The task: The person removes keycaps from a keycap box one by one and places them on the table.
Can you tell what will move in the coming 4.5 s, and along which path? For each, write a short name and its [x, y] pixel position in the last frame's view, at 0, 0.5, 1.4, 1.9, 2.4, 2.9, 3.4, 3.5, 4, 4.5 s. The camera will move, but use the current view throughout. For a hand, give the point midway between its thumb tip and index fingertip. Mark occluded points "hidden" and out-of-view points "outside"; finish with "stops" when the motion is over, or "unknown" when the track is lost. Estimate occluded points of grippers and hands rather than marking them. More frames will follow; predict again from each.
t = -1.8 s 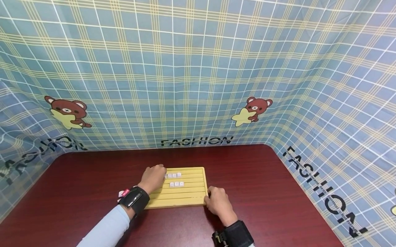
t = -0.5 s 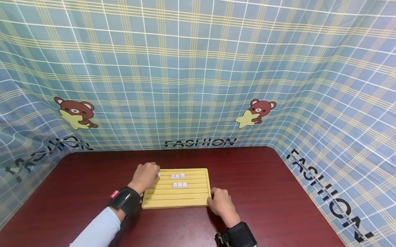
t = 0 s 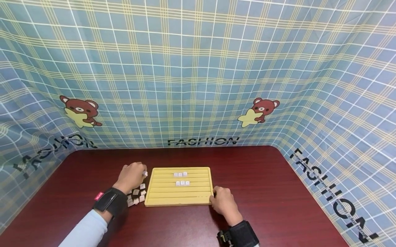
white keycap: [145, 174] [138, 178] [135, 183] stops
left hand: [146, 176] [138, 180] [135, 186] [134, 187] [133, 187] [135, 186] [144, 182] [148, 181] [172, 180] [176, 184]

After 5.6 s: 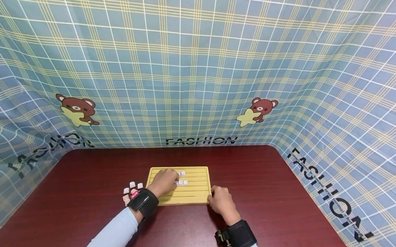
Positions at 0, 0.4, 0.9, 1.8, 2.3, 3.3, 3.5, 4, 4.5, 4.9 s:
white keycap: [177, 183] [177, 183] [175, 182] [155, 175] [141, 175] [125, 181] [124, 182] stops
left hand: [175, 185] [174, 186] [173, 184] [156, 177] [142, 177] [125, 183] [125, 185] stops

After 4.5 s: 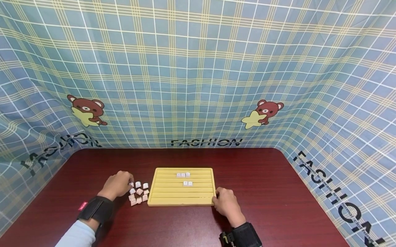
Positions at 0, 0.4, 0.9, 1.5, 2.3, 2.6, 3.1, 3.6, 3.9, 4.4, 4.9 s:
left hand: [131, 186] [131, 186] [134, 184] [164, 178] [182, 182] stops

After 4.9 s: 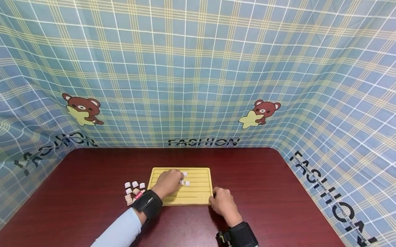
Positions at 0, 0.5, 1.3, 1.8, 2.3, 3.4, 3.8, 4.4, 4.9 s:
white keycap: [182, 182] [176, 182] [159, 178] [148, 177] [145, 178] stops
left hand: [181, 184] [175, 184] [159, 181] [148, 180] [144, 180] [143, 182] [144, 182] [160, 177] [181, 179]

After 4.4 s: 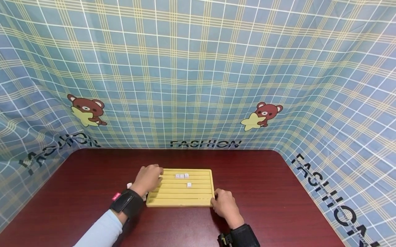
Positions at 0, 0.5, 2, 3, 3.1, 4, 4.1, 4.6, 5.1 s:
white keycap: [189, 185] [189, 185] hidden [183, 184] [179, 184] [143, 185] [139, 185] [127, 187] [123, 190]
left hand: [163, 177] [183, 180] [189, 186] [181, 184] [178, 184] [143, 184] [140, 185] [128, 189] [124, 191]

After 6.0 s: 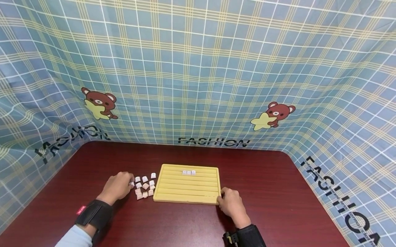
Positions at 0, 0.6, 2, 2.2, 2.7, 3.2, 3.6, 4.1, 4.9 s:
white keycap: [184, 172] [184, 172] [184, 172] [186, 172] [186, 172] [186, 173] [185, 173] [175, 171] [158, 171]
left hand: [132, 185] [136, 181] [184, 172] [186, 171] [186, 173] [184, 173] [183, 174] [173, 172] [157, 171]

